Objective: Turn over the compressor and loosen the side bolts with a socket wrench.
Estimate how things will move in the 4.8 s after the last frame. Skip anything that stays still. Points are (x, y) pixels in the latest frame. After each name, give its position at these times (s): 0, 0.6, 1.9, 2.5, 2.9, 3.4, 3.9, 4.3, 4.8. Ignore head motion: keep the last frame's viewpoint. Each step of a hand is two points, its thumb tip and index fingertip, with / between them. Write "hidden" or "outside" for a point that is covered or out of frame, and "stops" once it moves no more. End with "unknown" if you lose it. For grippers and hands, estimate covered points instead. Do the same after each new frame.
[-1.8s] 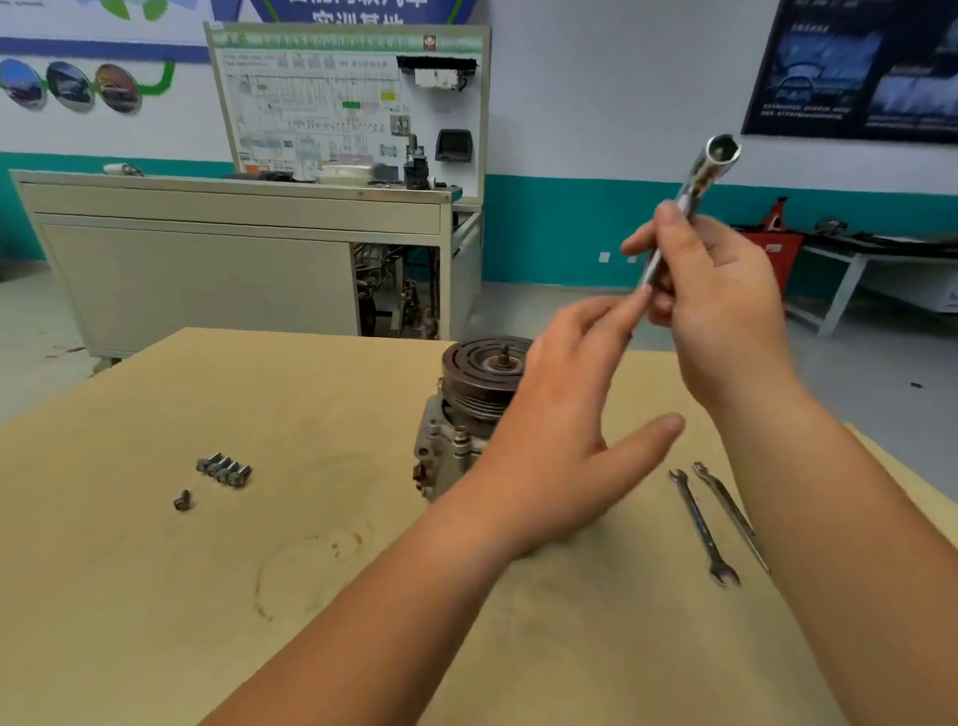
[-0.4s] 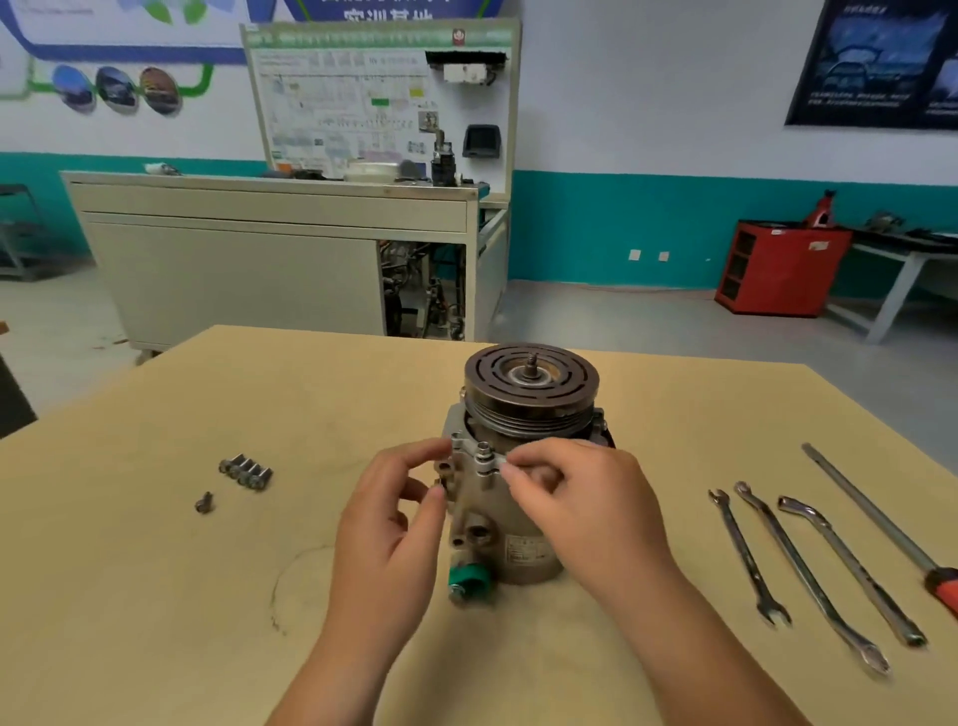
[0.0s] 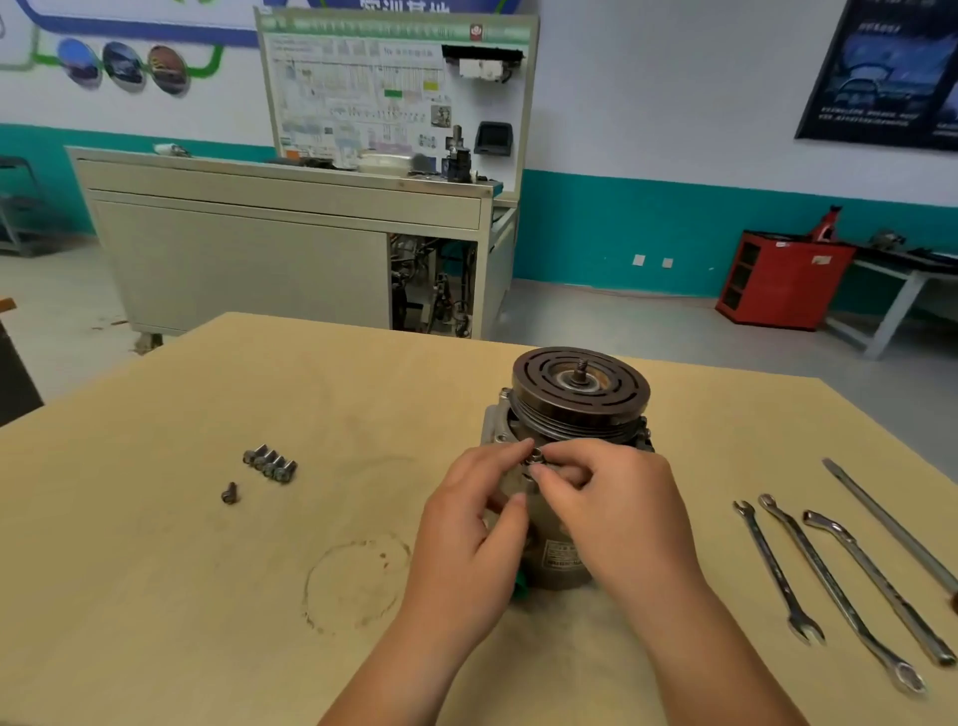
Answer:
L-shaped chrome socket wrench: (879, 581) (879, 581) (879, 581) (879, 581) (879, 581) (879, 581) (879, 581) (879, 581) (855, 543)
short steel bolt: (534, 455) (535, 437) hidden hidden (236, 487) (235, 488) stops
left hand: (523, 500)/(550, 438) (531, 484)/(546, 429) (484, 430)/(487, 423) (224, 479)/(214, 451) (217, 478)/(210, 451) (218, 496)/(234, 486) (223, 503)/(247, 459) outside outside/(954, 656)
right hand: (532, 462)/(531, 440) (544, 431)/(535, 424) (424, 612)/(414, 611) (212, 508)/(227, 473) (227, 493)/(235, 481) (236, 485)/(238, 469) (247, 639)/(250, 579) (824, 612)/(809, 611) (839, 535)/(852, 519)

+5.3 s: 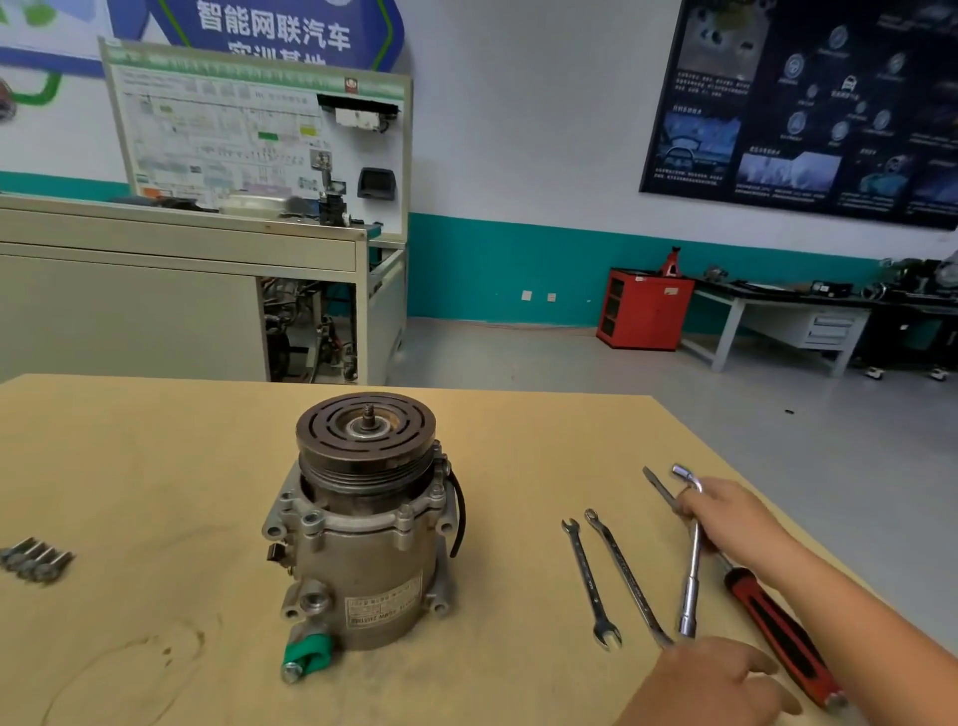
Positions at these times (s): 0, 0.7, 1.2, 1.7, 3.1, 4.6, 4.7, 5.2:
L-shaped chrome socket wrench: (695, 551) (440, 431) (428, 417) (429, 439) (412, 444) (431, 405) stops
left hand: (760, 671)/(752, 649) (308, 463)/(326, 443) (413, 441)/(417, 443) (417, 457)/(415, 447) (425, 285)/(429, 348) (420, 394)/(428, 368) (424, 401)/(413, 375) (437, 398)/(441, 377)
right hand: (683, 502)/(680, 521) (398, 302)/(382, 355) (399, 283)/(401, 346) (392, 299)/(410, 363) (358, 482)/(395, 415) (402, 419)/(416, 425) (395, 424)/(415, 434) (391, 424)/(414, 434)

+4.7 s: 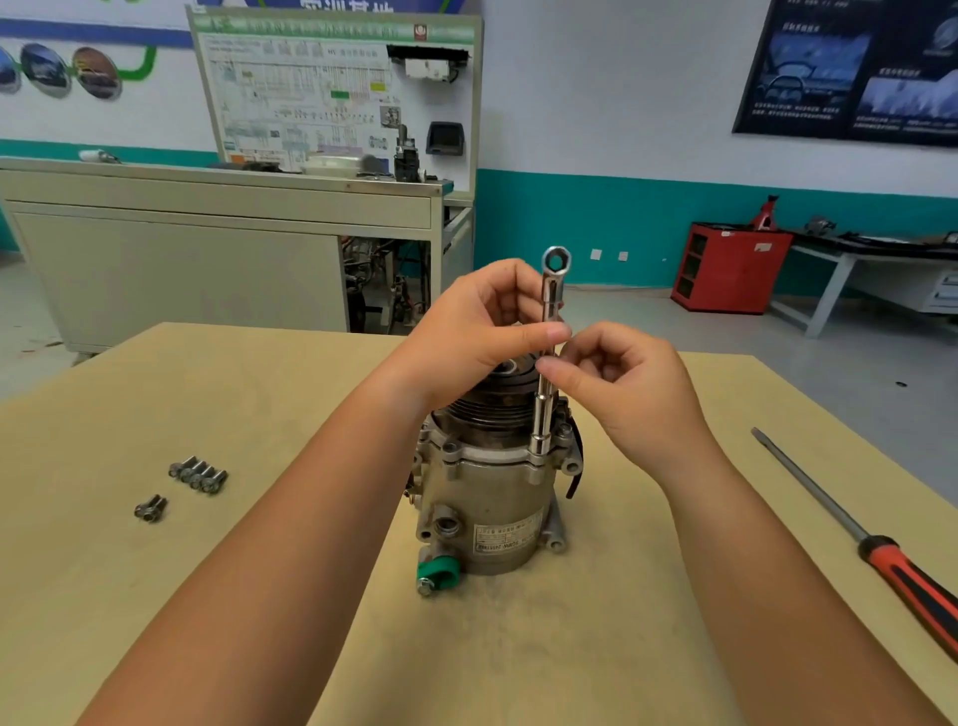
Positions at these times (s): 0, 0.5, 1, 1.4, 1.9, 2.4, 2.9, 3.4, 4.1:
left hand: (566, 337)/(557, 309) (581, 333)/(589, 311) (572, 330)/(579, 317) (569, 316)/(576, 293) (580, 342)/(592, 303) (558, 338)/(592, 313) (556, 327)/(584, 307) (563, 333)/(575, 306) (572, 342)/(554, 323)
right hand: (534, 360)/(557, 370) (529, 361)/(554, 370) (541, 369)/(547, 365) (527, 354)/(544, 372) (529, 361)/(537, 345) (535, 367)/(527, 373) (547, 367)/(540, 364) (523, 366)/(543, 372) (520, 376)/(561, 380)

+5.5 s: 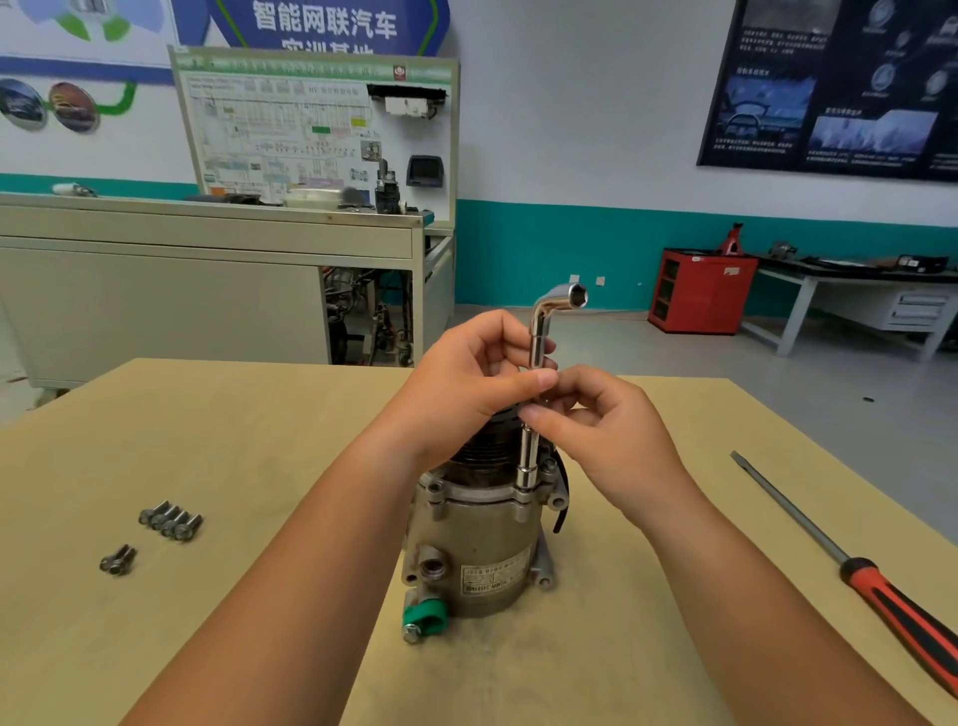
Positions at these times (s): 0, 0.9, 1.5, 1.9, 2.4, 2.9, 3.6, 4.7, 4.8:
left hand: (550, 380)/(538, 360) (548, 380)/(532, 359) (543, 367)/(557, 355) (549, 365)/(540, 357) (547, 369)/(529, 358) (530, 357)/(559, 348) (534, 354)/(561, 336) (535, 359)/(564, 338) (537, 362)/(563, 343)
right hand: (514, 408)/(531, 402) (505, 409)/(524, 406) (518, 398)/(521, 397) (516, 400)/(527, 411) (516, 399)/(517, 399) (528, 396)/(506, 407) (532, 391)/(518, 407) (530, 400)/(515, 410) (531, 399)/(517, 413)

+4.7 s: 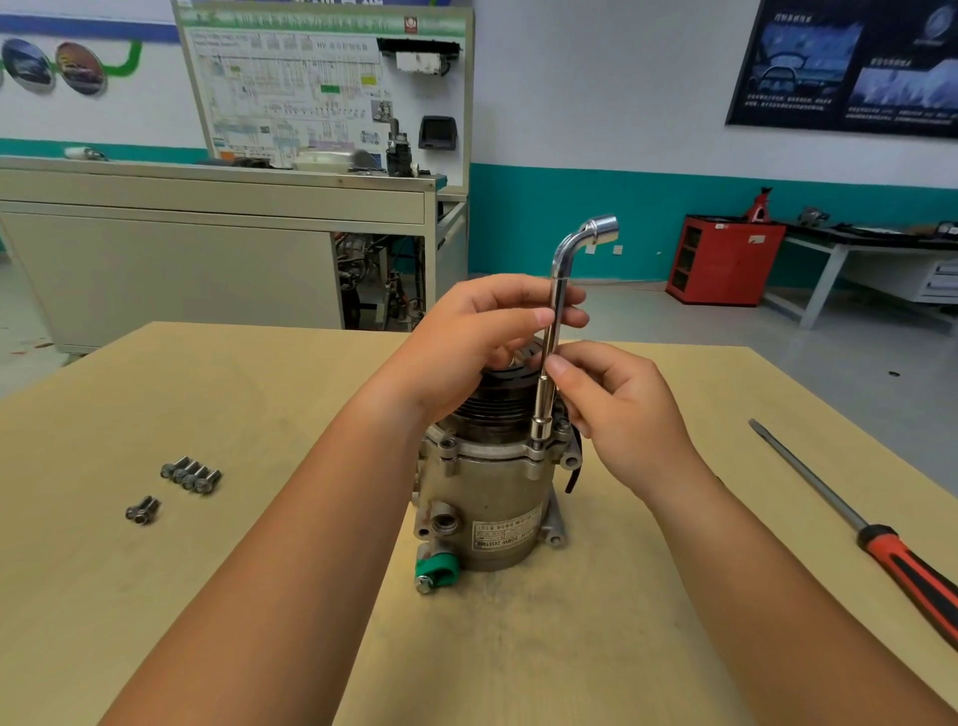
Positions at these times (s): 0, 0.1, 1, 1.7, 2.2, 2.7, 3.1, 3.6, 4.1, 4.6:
left hand: (550, 313)/(581, 291) (552, 317)/(580, 296) (557, 324)/(574, 304) (548, 304)/(582, 297) (571, 332)/(543, 313) (556, 322)/(566, 311) (574, 329)/(577, 299) (570, 319)/(537, 311) (558, 315)/(575, 303) (542, 312)/(560, 304)
right hand: (544, 356)/(528, 367) (545, 356)/(530, 369) (542, 346)/(528, 366) (542, 354)/(532, 374) (533, 353)/(525, 358) (535, 349)/(531, 362) (539, 349)/(520, 366) (523, 358)/(534, 359) (536, 353)/(533, 367) (542, 352)/(522, 364)

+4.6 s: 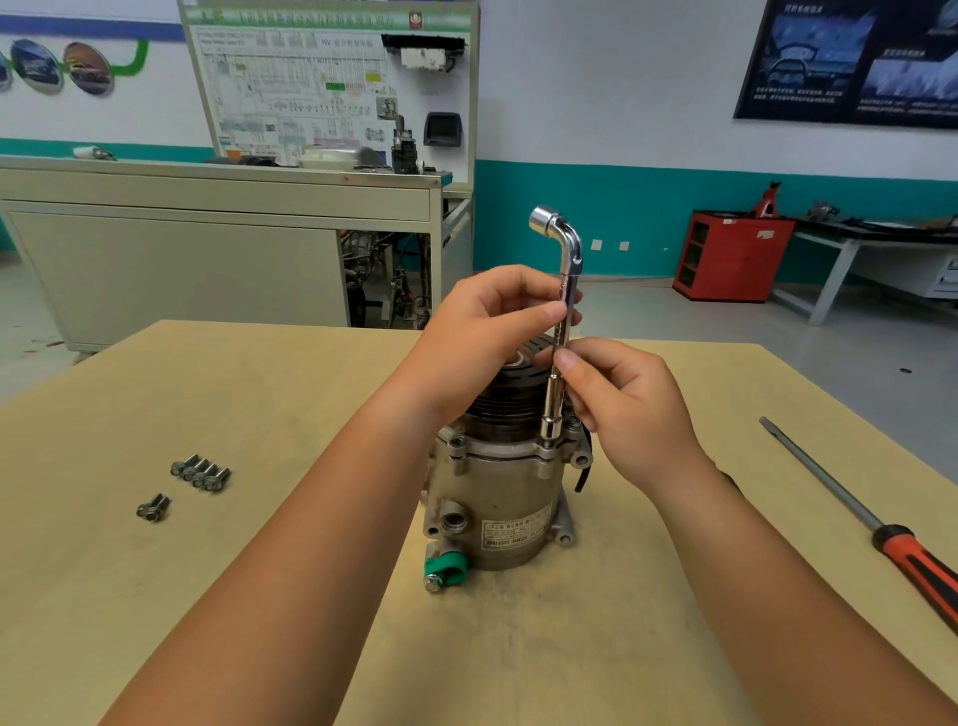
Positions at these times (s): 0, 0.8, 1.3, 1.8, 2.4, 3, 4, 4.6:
left hand: (553, 310)/(572, 301) (569, 313)/(597, 290) (580, 322)/(578, 306) (571, 325)/(589, 306) (574, 323)/(572, 305) (575, 327)/(580, 311) (587, 318)/(584, 317) (578, 317)/(560, 310)
right hand: (552, 350)/(533, 363) (552, 354)/(529, 358) (537, 357)/(531, 361) (539, 356)/(545, 359) (534, 357)/(557, 366) (538, 355)/(550, 357) (542, 352)/(524, 359) (534, 359)/(548, 377)

